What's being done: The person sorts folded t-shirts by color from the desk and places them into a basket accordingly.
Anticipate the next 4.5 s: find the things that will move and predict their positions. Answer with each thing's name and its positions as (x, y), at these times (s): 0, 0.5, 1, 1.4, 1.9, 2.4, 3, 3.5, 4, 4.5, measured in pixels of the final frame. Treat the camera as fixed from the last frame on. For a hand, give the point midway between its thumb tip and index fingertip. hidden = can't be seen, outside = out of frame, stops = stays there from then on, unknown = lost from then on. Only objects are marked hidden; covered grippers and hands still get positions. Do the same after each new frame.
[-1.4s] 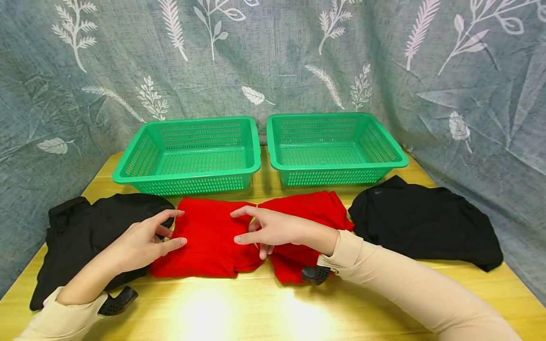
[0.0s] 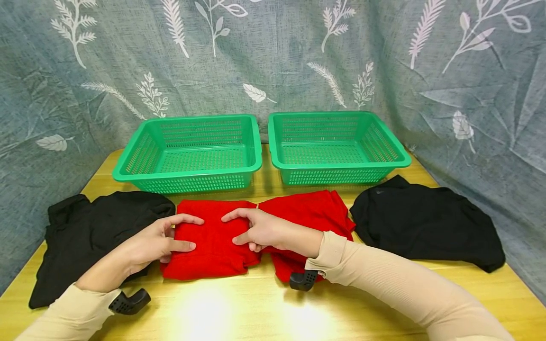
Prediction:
folded red t-shirt: (212, 239) (211, 239) (209, 237) (207, 231) (204, 217) (199, 191) (192, 154) (192, 141) stops
left hand: (210, 231) (207, 230) (203, 226) (202, 221) (196, 209) (189, 183) (187, 145) (189, 132) (191, 134) (190, 140)
right hand: (235, 230) (235, 228) (233, 224) (234, 218) (232, 204) (227, 180) (219, 145) (219, 133) (219, 133) (219, 138)

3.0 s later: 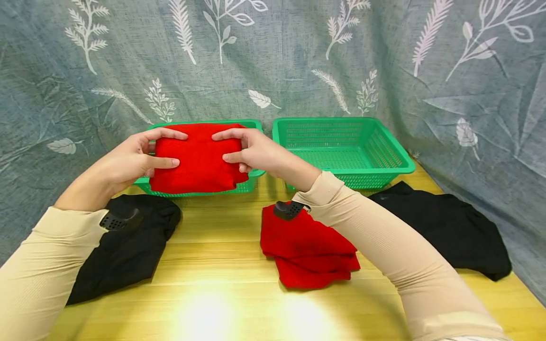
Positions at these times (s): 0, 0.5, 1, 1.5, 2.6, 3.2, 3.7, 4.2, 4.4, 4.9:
folded red t-shirt: (199, 158) (199, 145) (200, 145) (201, 149) (218, 163) stops
left hand: (194, 149) (195, 136) (197, 138) (196, 144) (204, 153) (224, 167) (244, 189) (261, 208) (265, 215) (275, 228)
right hand: (226, 150) (225, 138) (225, 137) (225, 143) (247, 147) (255, 156) (268, 167) (283, 181) (290, 188) (309, 205)

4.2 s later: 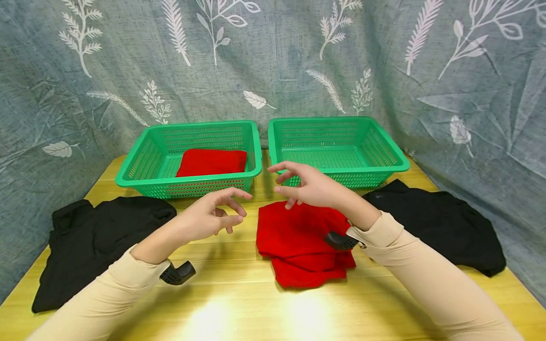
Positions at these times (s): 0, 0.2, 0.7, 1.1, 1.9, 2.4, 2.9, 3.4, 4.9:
loosely folded red t-shirt: (304, 242) (304, 242) (304, 242) (304, 242) (304, 241) (296, 241) (274, 244) (275, 244) (270, 246)
left hand: (256, 208) (260, 215) (270, 227) (273, 234) (274, 239) (264, 239) (240, 236) (241, 230) (258, 233)
right hand: (277, 181) (284, 187) (304, 204) (315, 214) (329, 225) (319, 227) (303, 230) (313, 222) (294, 226)

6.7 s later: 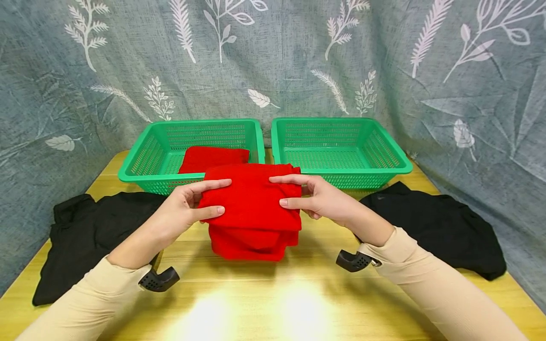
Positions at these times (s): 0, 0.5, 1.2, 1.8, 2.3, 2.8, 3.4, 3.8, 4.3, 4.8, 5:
loosely folded red t-shirt: (252, 210) (242, 194) (224, 166) (215, 143) (207, 128) (205, 136) (207, 153) stops
left hand: (236, 194) (227, 177) (210, 149) (202, 128) (195, 117) (193, 127) (181, 141) (176, 145) (172, 153) (159, 165) (148, 171)
right hand: (281, 191) (273, 176) (256, 150) (245, 129) (236, 116) (231, 126) (239, 131) (242, 136) (234, 140) (215, 152) (207, 159)

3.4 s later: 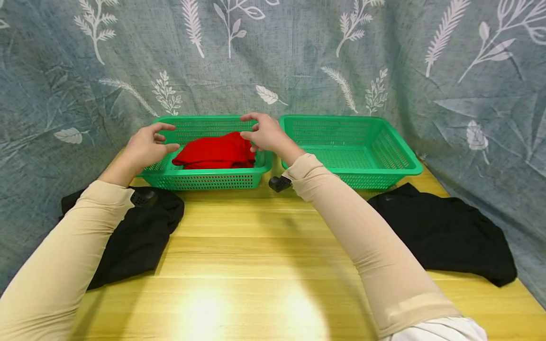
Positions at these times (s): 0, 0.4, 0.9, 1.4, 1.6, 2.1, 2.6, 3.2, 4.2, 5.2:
folded black t-shirt: (133, 239) (133, 239) (133, 239) (133, 239) (133, 239) (133, 239) (118, 238) (126, 239) (203, 239) (260, 240)
left hand: (188, 137) (184, 141) (180, 149) (167, 161) (155, 167) (120, 184) (103, 221) (118, 233) (192, 243) (234, 231)
right hand: (247, 128) (250, 133) (242, 137) (223, 149) (216, 156) (192, 187) (172, 226) (181, 238) (254, 241) (310, 231)

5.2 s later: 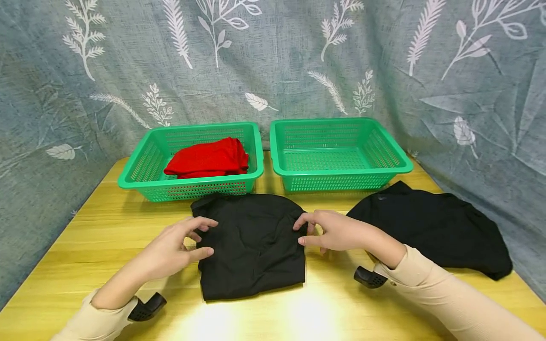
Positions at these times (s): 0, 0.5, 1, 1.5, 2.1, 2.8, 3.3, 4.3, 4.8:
folded black t-shirt: (251, 244) (250, 245) (250, 245) (253, 245) (256, 241) (272, 224) (293, 201) (329, 153) (333, 143)
left hand: (226, 237) (214, 230) (216, 231) (236, 227) (243, 222) (258, 202) (278, 177) (313, 133) (317, 127)
right hand: (301, 234) (299, 217) (297, 218) (278, 222) (282, 220) (305, 199) (326, 176) (358, 129) (360, 121)

